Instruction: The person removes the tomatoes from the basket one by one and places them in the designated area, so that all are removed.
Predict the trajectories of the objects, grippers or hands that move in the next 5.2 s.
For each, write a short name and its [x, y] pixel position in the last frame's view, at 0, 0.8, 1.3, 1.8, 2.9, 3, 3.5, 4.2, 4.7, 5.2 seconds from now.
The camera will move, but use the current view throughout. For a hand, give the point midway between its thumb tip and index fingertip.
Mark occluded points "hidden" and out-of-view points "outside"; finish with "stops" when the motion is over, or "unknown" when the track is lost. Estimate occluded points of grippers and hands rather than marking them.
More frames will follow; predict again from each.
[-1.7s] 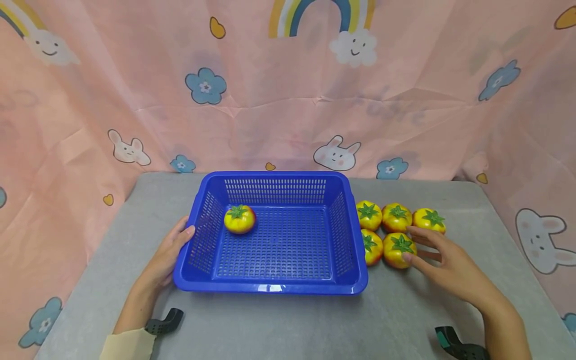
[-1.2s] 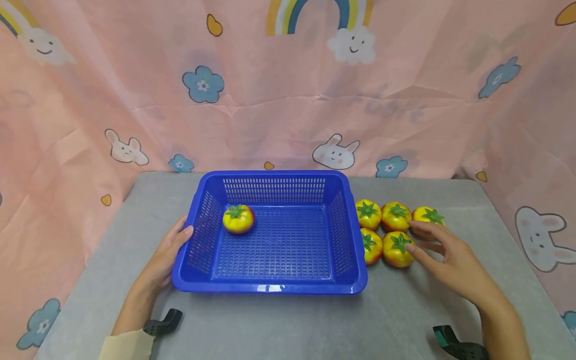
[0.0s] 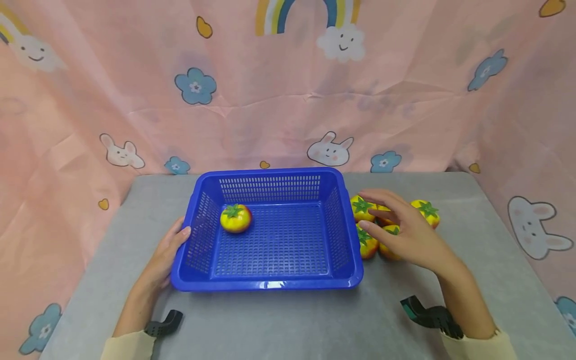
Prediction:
right hand: [365, 208] [326, 190] [303, 186] [271, 193] [247, 203] [247, 206] [245, 215] stops

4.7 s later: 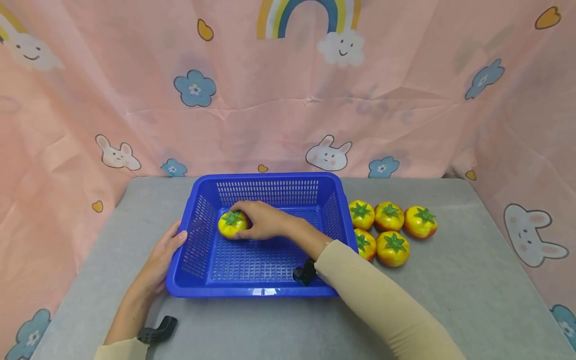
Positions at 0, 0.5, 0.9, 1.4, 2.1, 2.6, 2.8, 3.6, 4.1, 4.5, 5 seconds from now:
yellow tomato with green leaves: [234, 225] [239, 221] [239, 219] [242, 212] [256, 201] [288, 204] [306, 206] [367, 219] [391, 226] [407, 237] [426, 242]
right hand: [242, 223] [244, 220] [243, 218] [245, 213] [263, 201] [294, 203] [311, 205] [371, 215] [393, 224] [408, 234] [430, 238]

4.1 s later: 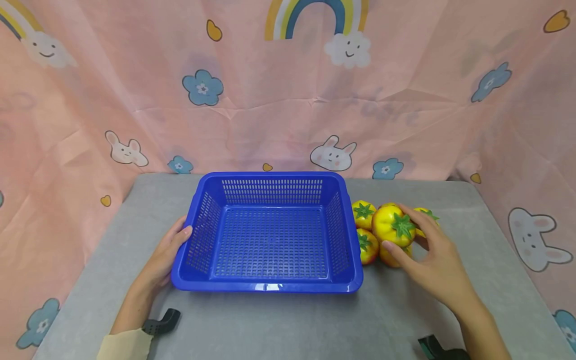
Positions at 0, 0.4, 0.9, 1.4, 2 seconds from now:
yellow tomato with green leaves: [393, 226] [409, 237] [429, 243] [436, 249] [433, 252]
right hand: [396, 225] [410, 235] [432, 239] [440, 245] [437, 249]

